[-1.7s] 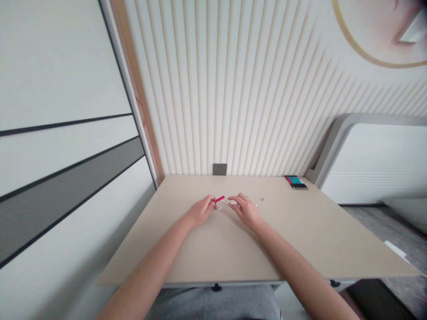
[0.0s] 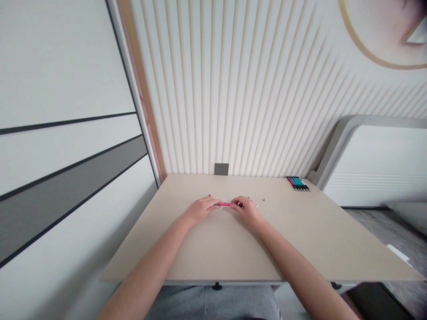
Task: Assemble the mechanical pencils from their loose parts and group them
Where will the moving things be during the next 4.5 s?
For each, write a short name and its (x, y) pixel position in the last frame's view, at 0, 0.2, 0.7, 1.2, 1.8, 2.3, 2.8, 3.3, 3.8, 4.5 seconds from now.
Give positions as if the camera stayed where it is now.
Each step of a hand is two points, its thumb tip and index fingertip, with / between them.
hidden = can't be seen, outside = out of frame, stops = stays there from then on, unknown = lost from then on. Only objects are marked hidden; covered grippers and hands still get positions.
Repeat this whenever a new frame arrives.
left hand: (218, 207)/(223, 204) (218, 206)/(222, 204) (217, 205)/(217, 204) (216, 203)/(216, 203) (216, 202)/(215, 199) (213, 201)/(214, 199) (213, 200)/(214, 199) (213, 201)/(214, 200) (213, 201)/(214, 200) (212, 197)/(212, 193)
right hand: (231, 205)/(230, 204) (231, 205)/(229, 204) (233, 203)/(231, 199) (233, 203)/(231, 208) (235, 203)/(232, 202) (237, 200)/(235, 209) (238, 199)/(236, 208) (238, 199)/(236, 210) (235, 203)/(233, 207) (234, 202)/(232, 203)

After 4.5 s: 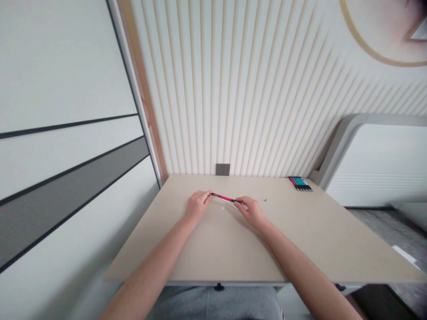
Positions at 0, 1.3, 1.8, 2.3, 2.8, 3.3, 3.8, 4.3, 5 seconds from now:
pink mechanical pencil: (225, 198) (229, 196) (228, 195) (227, 196) (225, 198) (266, 175) (292, 182) stops
right hand: (235, 203)/(234, 203) (239, 199)/(236, 198) (238, 200)/(235, 199) (237, 200)/(235, 199) (237, 202)/(233, 201) (275, 183)/(273, 182) (295, 189)/(295, 190) (298, 190)/(297, 193) (294, 189)/(297, 192)

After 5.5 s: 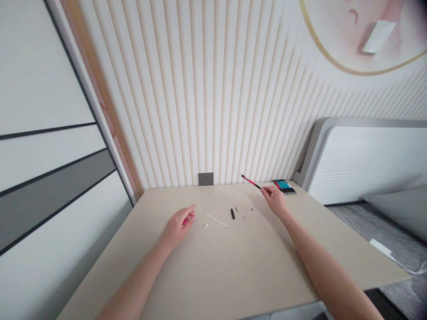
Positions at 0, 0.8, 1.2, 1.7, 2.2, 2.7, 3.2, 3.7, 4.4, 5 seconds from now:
pink mechanical pencil: (252, 182) (203, 219) (202, 217) (199, 215) (209, 217) (209, 218) (210, 220) stops
silver cone tip: (244, 217) (244, 217) (244, 217) (244, 217) (244, 218) (244, 219) (232, 215) (228, 218) stops
left hand: (194, 217)/(197, 206) (199, 215)/(194, 201) (198, 214)/(190, 197) (195, 211)/(189, 198) (198, 221)/(197, 217) (196, 221)/(199, 219) stops
right hand: (262, 190)/(261, 192) (213, 232)/(212, 233) (215, 230)/(212, 229) (214, 234)/(209, 228) (226, 220)/(222, 219) (244, 222)/(241, 219) (234, 216)/(231, 212) (230, 220)/(227, 215) (228, 219)/(225, 217) (229, 218)/(227, 227)

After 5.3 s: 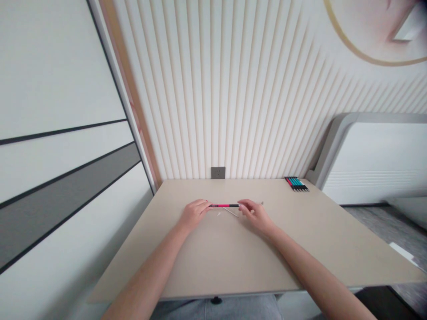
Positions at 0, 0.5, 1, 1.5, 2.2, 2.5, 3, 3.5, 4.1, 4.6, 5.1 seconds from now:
pink mechanical pencil: (224, 205) (225, 209) (224, 209) (226, 208) (226, 208) (227, 208) (227, 209) (286, 182) stops
left hand: (211, 208)/(214, 205) (211, 210)/(214, 207) (212, 210)/(213, 204) (213, 210)/(207, 214) (213, 210)/(207, 214) (214, 212)/(207, 215) (211, 209)/(212, 208) (209, 206)/(210, 210) (212, 207)/(214, 209) (206, 204)/(207, 207) (202, 207)/(201, 207)
right hand: (241, 206)/(238, 209) (242, 208)/(245, 222) (238, 212)/(234, 211) (240, 210)/(235, 209) (240, 209)/(235, 208) (240, 210)/(236, 209) (241, 212)/(236, 209) (291, 189)/(291, 192) (290, 188)/(292, 189) (289, 187)/(292, 190) (257, 189)/(255, 188)

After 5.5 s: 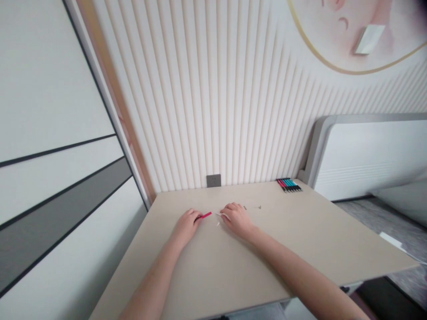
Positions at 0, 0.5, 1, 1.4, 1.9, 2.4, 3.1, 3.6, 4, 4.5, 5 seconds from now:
pink mechanical pencil barrel: (204, 216) (204, 207) (210, 219) (213, 219) (214, 220) (217, 218) (209, 212) (209, 213) (214, 218) (214, 219) (210, 213)
small white plastic piece: (218, 224) (220, 222) (222, 219) (224, 217) (224, 220) hidden hidden hidden hidden hidden hidden
left hand: (202, 218)/(204, 218) (204, 210)/(206, 208) (209, 221)/(210, 220) (211, 221)/(211, 220) (212, 222)/(213, 220) (214, 222)/(216, 220) (205, 215)/(206, 214) (205, 217)/(206, 216) (209, 220)/(212, 219) (211, 221)/(212, 220) (206, 216)/(208, 215)
right hand: (223, 217)/(221, 216) (220, 223)/(219, 224) (220, 225)/(220, 226) (227, 219)/(224, 219) (225, 222)/(221, 219) (227, 219)/(223, 218) (232, 221)/(231, 224) (235, 214)/(235, 217) (230, 218)/(229, 220) (227, 222)/(223, 217) (247, 207)/(244, 208)

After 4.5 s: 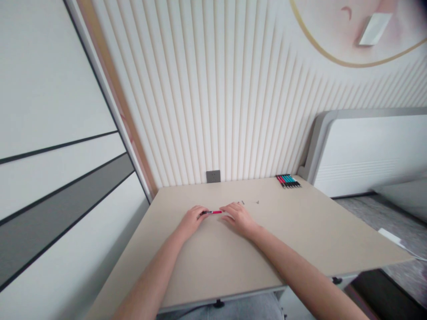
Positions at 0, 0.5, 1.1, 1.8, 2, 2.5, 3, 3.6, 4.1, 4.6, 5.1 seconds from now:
pink mechanical pencil barrel: (212, 212) (209, 207) (210, 210) (210, 209) (209, 209) (209, 206) (209, 206) (209, 206) (210, 208) (209, 206) (207, 204)
left hand: (209, 214)/(210, 214) (204, 210)/(206, 209) (206, 212)/(208, 211) (206, 211)/(208, 210) (205, 211)/(207, 210) (204, 209)/(206, 208) (204, 209)/(206, 208) (204, 209)/(206, 209) (206, 210)/(207, 209) (204, 209)/(206, 208) (203, 208)/(205, 207)
right hand: (224, 215)/(221, 210) (245, 202)/(242, 202) (242, 202)/(242, 204) (244, 203)/(245, 207) (245, 202)/(244, 206) (237, 203)/(235, 206) (236, 204)/(234, 206) (236, 204)/(234, 206) (234, 205)/(233, 207) (236, 202)/(234, 199) (241, 205)/(238, 205)

